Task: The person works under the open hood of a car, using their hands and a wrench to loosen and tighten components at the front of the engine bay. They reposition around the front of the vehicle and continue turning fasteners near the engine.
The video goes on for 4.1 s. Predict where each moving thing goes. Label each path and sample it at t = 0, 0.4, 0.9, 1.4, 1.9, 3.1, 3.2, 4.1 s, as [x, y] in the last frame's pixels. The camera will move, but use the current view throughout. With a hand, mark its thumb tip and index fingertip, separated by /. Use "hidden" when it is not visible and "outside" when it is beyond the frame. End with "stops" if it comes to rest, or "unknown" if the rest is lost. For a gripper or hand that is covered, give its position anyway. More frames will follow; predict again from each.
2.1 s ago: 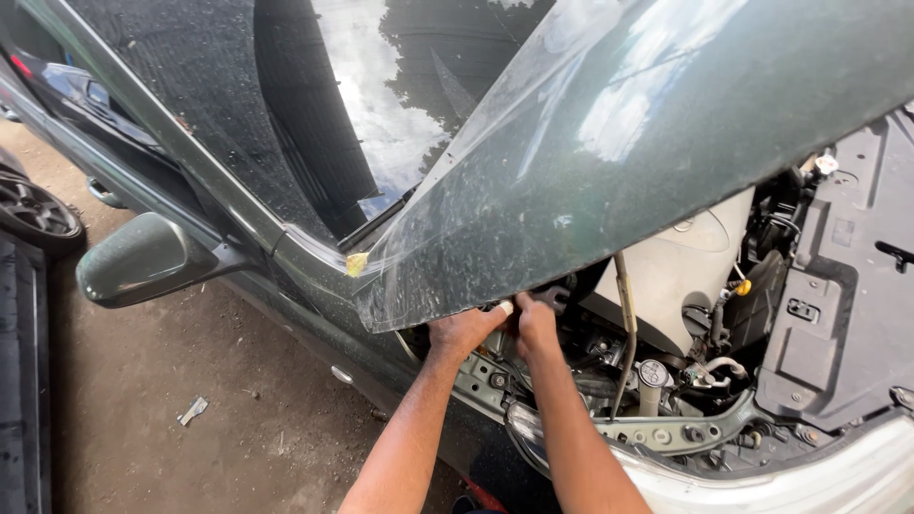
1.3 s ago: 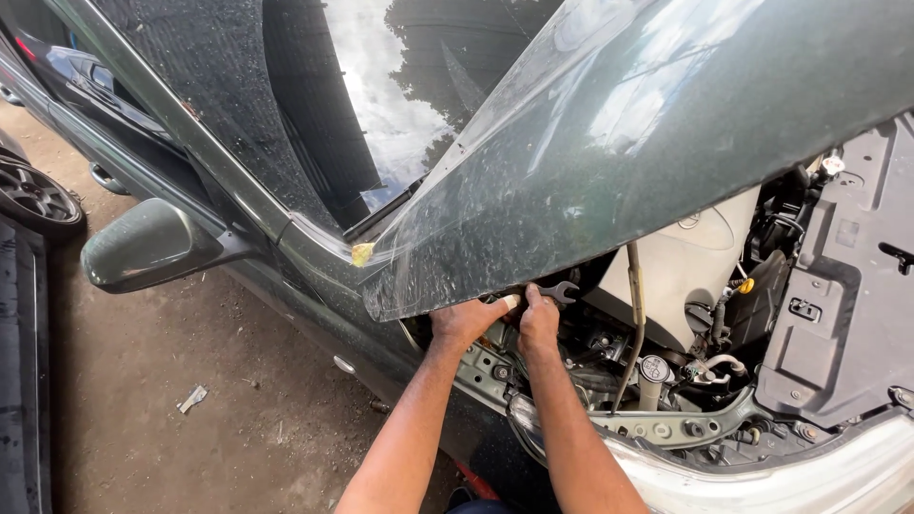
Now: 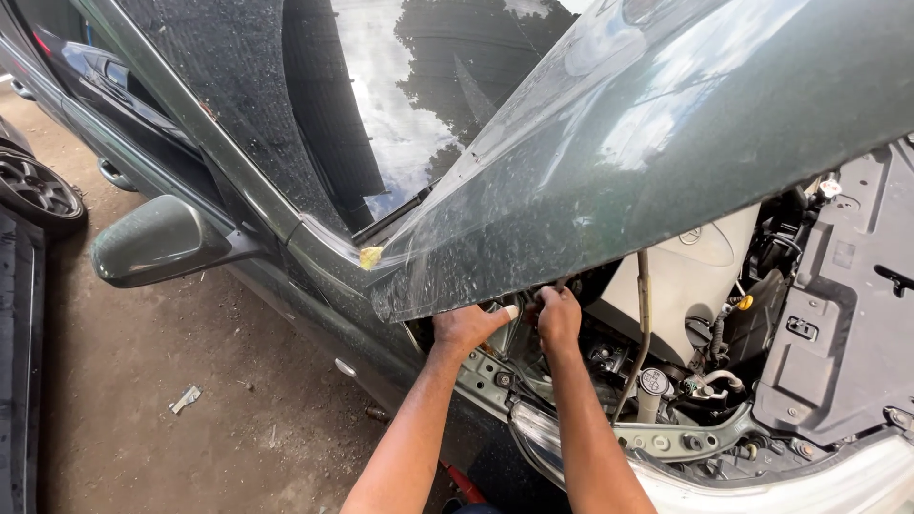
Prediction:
open-end steel wrench: [540, 297] [533, 293] [524, 288] [515, 282] [498, 290] [494, 290] stops
left hand: [515, 313]/[476, 276] [498, 317]/[469, 294] [503, 318]/[474, 283] [493, 304]/[468, 299] [499, 306]/[464, 278] [503, 307]/[467, 279] [501, 304]/[467, 278] [482, 293]/[462, 272]
right hand: [543, 288]/[537, 293] [514, 255]/[509, 236] [508, 255]/[508, 238] [517, 277]/[520, 270] [483, 297]/[489, 277] [481, 297]/[484, 283] [480, 294]/[483, 280] [478, 289]/[478, 276]

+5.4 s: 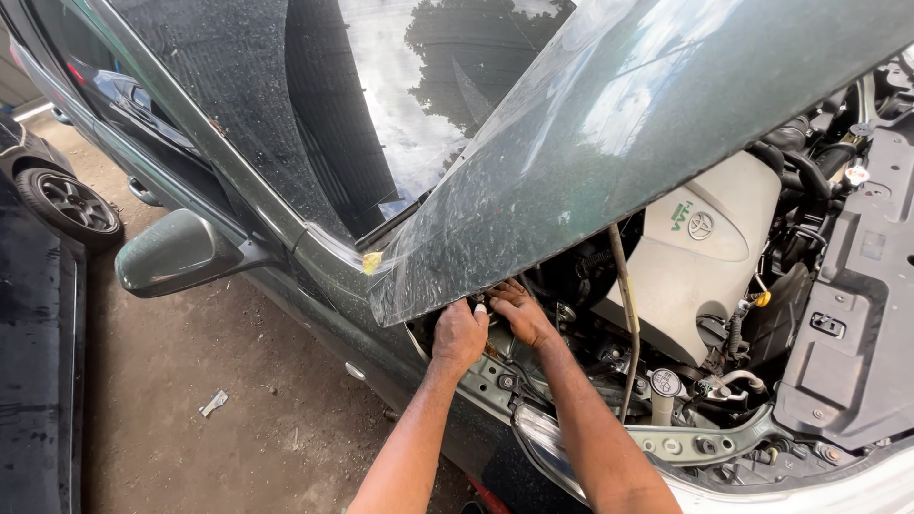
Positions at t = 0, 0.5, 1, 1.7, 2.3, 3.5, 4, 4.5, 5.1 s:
open-end steel wrench: [491, 296] [487, 297] [491, 291] [495, 305] [497, 305] hidden [526, 290] [502, 308] [502, 301]
left hand: [481, 308]/[461, 288] [481, 307]/[460, 285] [483, 309]/[459, 288] [483, 307]/[470, 294] [480, 304]/[474, 313] [486, 312]/[469, 300] [484, 310]/[472, 301] [487, 313]/[477, 308] [487, 314]/[471, 298]
right hand: [496, 301]/[489, 292] [497, 304]/[488, 290] [487, 298]/[485, 291] [487, 299]/[484, 299] [495, 292]/[494, 298] [502, 246]/[506, 230] [522, 304]/[520, 296] [488, 318]/[506, 305] [493, 308]/[505, 295]

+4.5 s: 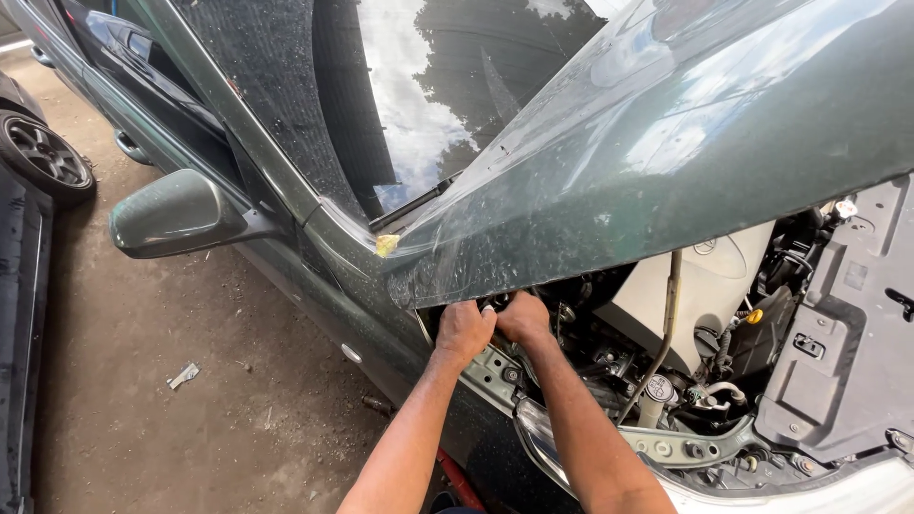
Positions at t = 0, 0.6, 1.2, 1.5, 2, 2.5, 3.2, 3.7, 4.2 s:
open-end steel wrench: [503, 301] [503, 294] [497, 294] [499, 293] [559, 290] [563, 334] [570, 405] [571, 429] [591, 416]
long-shaft socket wrench: hidden hidden hidden hidden hidden hidden hidden [545, 255] [430, 482]
left hand: [490, 308]/[478, 301] [490, 309]/[473, 290] [491, 308]/[474, 287] [489, 304]/[476, 299] [493, 301]/[477, 298] [503, 299]/[507, 277] [522, 272]/[496, 240] [532, 256]/[528, 255] outside/[418, 502]
right hand: [489, 311]/[507, 298] [495, 302]/[506, 288] [503, 291]/[497, 286] [504, 281]/[496, 281] [567, 269]/[561, 278] [540, 256]/[537, 243] [570, 404]/[571, 392] [575, 432]/[576, 419] [582, 411]/[586, 403]

